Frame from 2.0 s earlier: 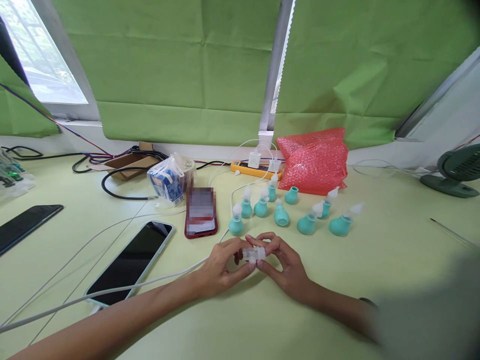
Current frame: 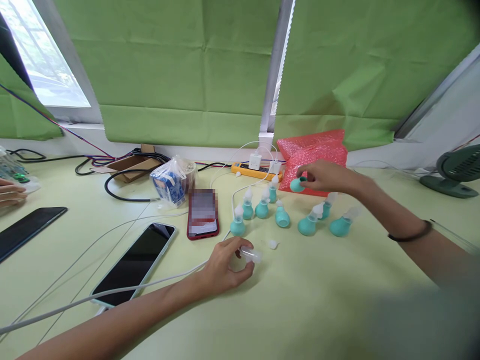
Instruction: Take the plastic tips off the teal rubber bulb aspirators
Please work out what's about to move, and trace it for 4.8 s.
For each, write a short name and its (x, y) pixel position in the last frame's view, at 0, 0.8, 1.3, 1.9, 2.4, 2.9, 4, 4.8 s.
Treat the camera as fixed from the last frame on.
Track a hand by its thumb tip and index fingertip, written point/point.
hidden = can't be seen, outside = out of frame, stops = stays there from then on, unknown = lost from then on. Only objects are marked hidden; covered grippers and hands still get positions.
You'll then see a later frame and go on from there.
teal rubber bulb: hidden (277, 261) (275, 269) (273, 279) (277, 284) (283, 237) (282, 255) (281, 264)
clear plastic connector tube: (251, 255) (250, 263) (263, 273) (259, 275) (264, 278) (273, 234) (270, 255) (269, 261)
white plastic tip: (274, 244) (274, 244) (274, 244) (274, 244) (274, 244) hidden (258, 255) (257, 259)
left hand: (250, 263)/(254, 253) (249, 267)/(252, 263) (267, 284)/(256, 276) (262, 276)/(245, 286) (269, 285)/(256, 287) (257, 268)/(260, 267) (258, 257)/(265, 257) (261, 260)/(264, 271)

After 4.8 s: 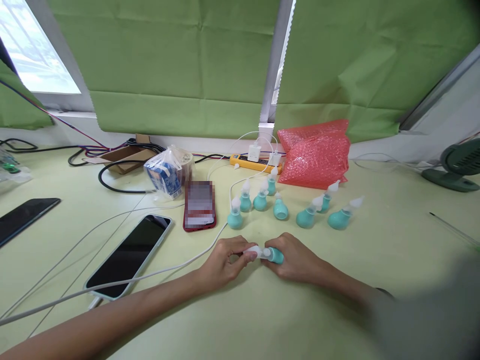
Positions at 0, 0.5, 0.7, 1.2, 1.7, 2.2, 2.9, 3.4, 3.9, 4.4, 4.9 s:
teal rubber bulb: (277, 256) (279, 265) (280, 273) (299, 185) (300, 196) stops
clear plastic connector tube: (265, 253) (259, 251) (260, 255) (306, 171) (306, 186) stops
white plastic tip: (253, 251) (247, 246) (249, 249) (311, 158) (309, 178) stops
teal rubber bulb: (281, 211) (281, 211) (281, 211) (281, 211) (281, 211) (275, 212) (265, 244) (236, 259) (240, 264) (238, 267) (250, 273)
clear plastic connector tube: (278, 200) (278, 200) (278, 200) (278, 200) (278, 200) (277, 212) (274, 235) (250, 251) (254, 254) (255, 260) (267, 267)
white plastic tip: (277, 196) (277, 196) (277, 196) (277, 196) (277, 196) (279, 207) (281, 227) (260, 246) (265, 250) (270, 235) (270, 236)
left hand: (257, 252)/(259, 263) (250, 248)/(254, 247) (251, 249)/(256, 249) (248, 256)/(258, 253) (248, 260)/(260, 258) (249, 265)/(261, 262) (254, 259)/(257, 242) (255, 259)/(251, 248) (257, 262)/(258, 249) (251, 266)/(256, 260) (264, 279)/(263, 259)
right hand: (267, 259)/(275, 267) (257, 260)/(264, 267) (256, 264)/(256, 270) (299, 175)/(299, 172) (300, 177)/(301, 167) (277, 204)/(278, 203) (271, 257)/(262, 247) (272, 265)/(276, 263) (267, 236)/(272, 262) (273, 229)/(288, 244) (265, 276)/(266, 269)

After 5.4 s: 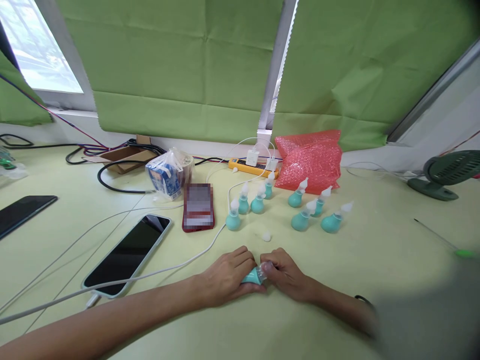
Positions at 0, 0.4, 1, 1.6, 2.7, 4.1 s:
teal rubber bulb: (252, 277) (250, 276) (246, 264) (277, 214) stops
clear plastic connector tube: (265, 269) (266, 256) (255, 242) (246, 238) (259, 257) (261, 264)
left hand: (268, 292)/(256, 279) (264, 297)/(265, 273) (261, 274)/(265, 249) (247, 249)/(245, 246) (250, 259)/(259, 258) (257, 260)/(262, 264)
right hand: (261, 265)/(275, 279) (266, 243)/(275, 263) (259, 278)/(257, 270) (281, 220)/(281, 220) (255, 262)/(255, 260) (258, 272)/(259, 268)

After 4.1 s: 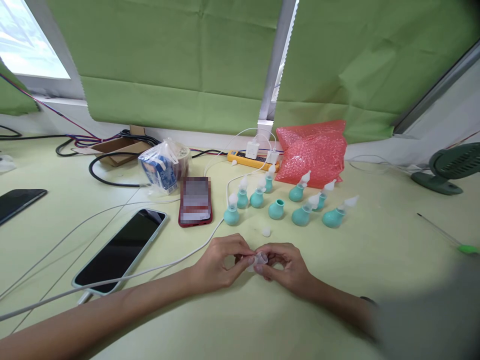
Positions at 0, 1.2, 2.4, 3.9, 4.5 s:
clear plastic connector tube: (259, 261) (261, 259) (257, 242) (254, 236) (254, 236)
teal rubber bulb: (232, 216) (232, 216) (232, 216) (240, 279) (243, 270)
clear plastic connector tube: (233, 206) (233, 206) (233, 206) (261, 269) (265, 268)
white plastic tip: (233, 199) (233, 199) (233, 199) (272, 263) (283, 252)
left hand: (256, 258)/(261, 261) (250, 252)/(249, 259) (241, 244)/(245, 247) (244, 282)/(259, 268) (257, 280)/(259, 262)
right hand: (256, 269)/(257, 265) (259, 267)/(265, 265) (259, 250)/(258, 243) (265, 258)/(274, 267) (275, 233)/(290, 257)

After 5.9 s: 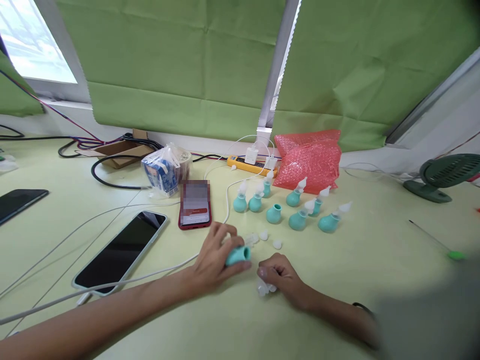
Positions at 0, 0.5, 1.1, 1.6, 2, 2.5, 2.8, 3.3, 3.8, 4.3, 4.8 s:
teal rubber bulb: (239, 256) (239, 224) (238, 220) stops
clear plastic connector tube: (265, 286) (259, 275) (254, 260) (255, 255) (255, 257) (254, 257) (255, 260) (256, 260) (259, 249) (277, 227) (270, 230)
left hand: (249, 264)/(245, 249) (233, 230)/(241, 222) (255, 270)/(256, 256) (250, 259)/(257, 247) (247, 259)/(254, 260) (248, 258)/(252, 261) (246, 258)/(250, 264) (248, 262)/(254, 255) (237, 242)/(242, 244) (234, 242)/(244, 237) (244, 257)/(252, 255)
right hand: (257, 267)/(276, 285) (251, 275)/(257, 278) (252, 270)/(250, 260) (254, 261)/(252, 252) (254, 262)/(257, 261) (257, 263)/(259, 263) (257, 264)/(260, 264) (256, 263)/(259, 261) (262, 257)/(266, 256) (279, 229)/(279, 223) (282, 225)/(281, 224)

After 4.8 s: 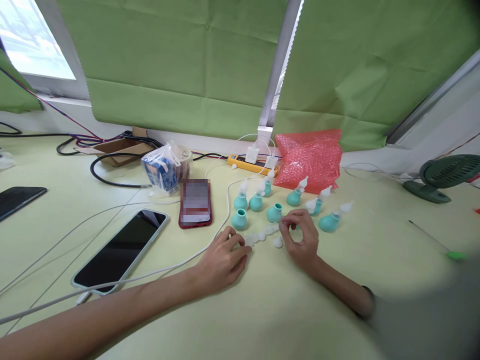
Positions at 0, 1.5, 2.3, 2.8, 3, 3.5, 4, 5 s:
teal rubber bulb with clear connector: hidden (275, 264) (274, 265) (273, 268) (273, 269) (270, 266) (265, 262) (285, 255)
white plastic tip: (311, 204) (252, 258) (243, 257) (244, 243) (243, 243) (243, 244) (242, 244) hidden
left hand: (245, 256)/(253, 254) (251, 261)/(241, 268) (248, 260)/(251, 252) (249, 261)/(249, 265) (249, 260)/(250, 262) (247, 252)/(250, 254) (250, 271)/(248, 269) (242, 250)/(240, 254)
right hand: (283, 224)/(283, 223) (259, 263)/(256, 251) (262, 266)/(260, 257) (259, 268)/(256, 261) (260, 268)/(257, 264) (260, 263)/(258, 265) (259, 269)/(256, 270) (268, 255)/(272, 244)

